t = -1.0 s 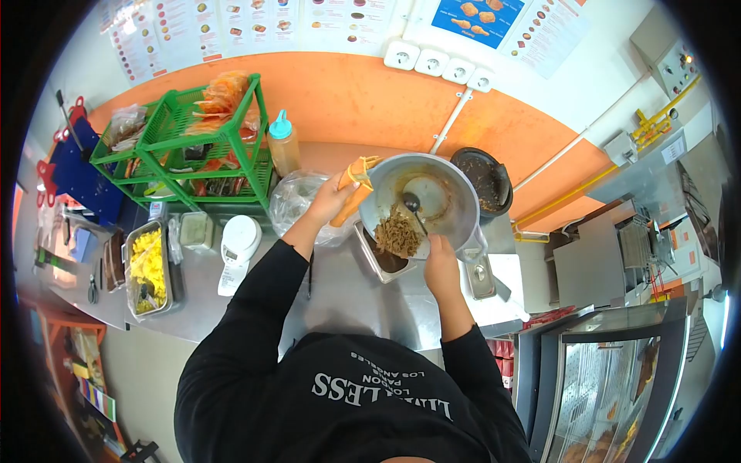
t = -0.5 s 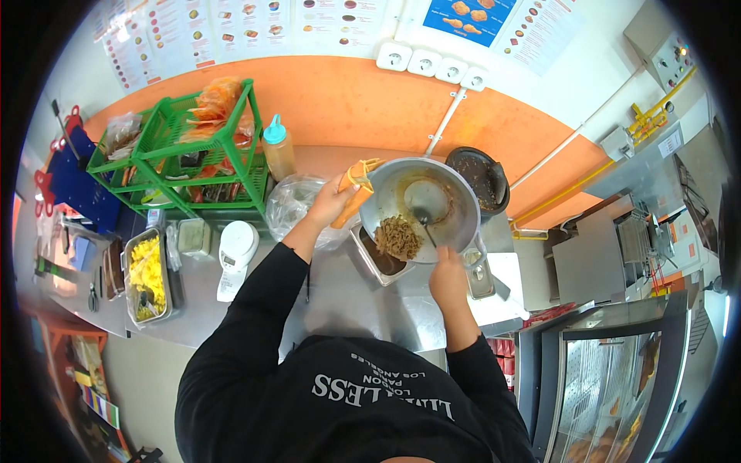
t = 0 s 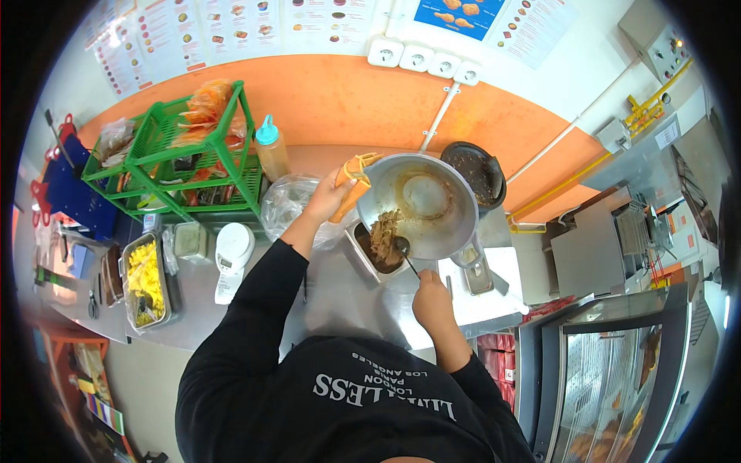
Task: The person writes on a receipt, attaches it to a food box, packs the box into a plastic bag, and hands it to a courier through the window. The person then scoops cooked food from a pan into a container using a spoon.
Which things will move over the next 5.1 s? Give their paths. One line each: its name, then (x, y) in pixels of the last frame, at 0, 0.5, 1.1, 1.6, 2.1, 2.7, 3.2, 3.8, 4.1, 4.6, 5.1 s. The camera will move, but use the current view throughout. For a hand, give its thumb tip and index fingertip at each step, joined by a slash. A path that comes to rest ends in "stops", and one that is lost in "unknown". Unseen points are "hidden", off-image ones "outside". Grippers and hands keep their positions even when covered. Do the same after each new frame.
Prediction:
silver metal wok pan: (417, 206) (413, 202) (416, 208) (420, 208) (416, 201) (411, 194) (385, 177) (359, 206) (302, 227) (264, 279) (239, 308)
orange cloth: (353, 184) (349, 184) (352, 184) (356, 185) (349, 182) (343, 180) (319, 186) (295, 243) (245, 288) (230, 342) (224, 355)
long dark metal spoon: (408, 258) (405, 269) (400, 249) (396, 254) (408, 254) (404, 266) (404, 262) (486, 244) (477, 244) (372, 210) (361, 208)
rectangular steel lid: (477, 272) (477, 272) (477, 272) (477, 272) (477, 272) (477, 272) (477, 272) (475, 266) (475, 263) (382, 233) (370, 241)
brown cooked shredded food: (384, 237) (382, 237) (380, 245) (377, 252) (380, 254) (380, 254) (380, 254) (380, 254) (380, 254) hidden hidden
left hand: (352, 179)/(353, 166) (348, 178)/(349, 166) (350, 179)/(351, 166) (352, 180)/(353, 168) (348, 178)/(347, 166) (340, 177)/(340, 166) (318, 180)/(316, 172) (291, 226)/(296, 221) (239, 271)/(244, 262) (220, 333)/(220, 326) (213, 354)/(213, 347)
right hand: (425, 287)/(423, 278) (424, 301)/(422, 288) (417, 281)/(412, 265) (414, 288)/(412, 275) (418, 293)/(417, 281) (419, 301)/(416, 287) (427, 293)/(422, 281) (478, 268)/(484, 268) (473, 266)/(476, 269) (385, 245)/(392, 242) (370, 234)/(379, 233)

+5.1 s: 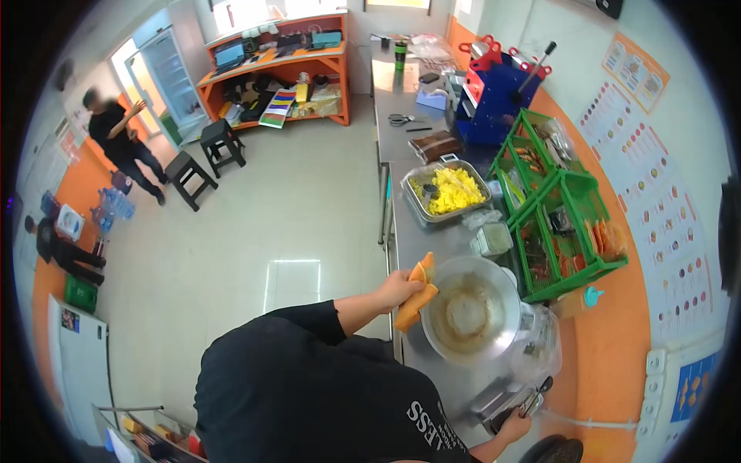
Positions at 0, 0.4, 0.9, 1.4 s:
silver metal wok pan: (469, 311) (474, 314) (480, 328) (485, 329)
orange cloth: (418, 293) (417, 293) (424, 303) (433, 301)
long dark metal spoon: (538, 395) (539, 401) (535, 409) (513, 416)
left hand: (421, 283)/(423, 281) (423, 284)/(427, 283) (435, 290)/(439, 290) (442, 292)/(447, 291)
right hand: (517, 407)/(517, 413) (517, 414)/(516, 421) (512, 420)/(516, 423) (489, 436)/(506, 434)

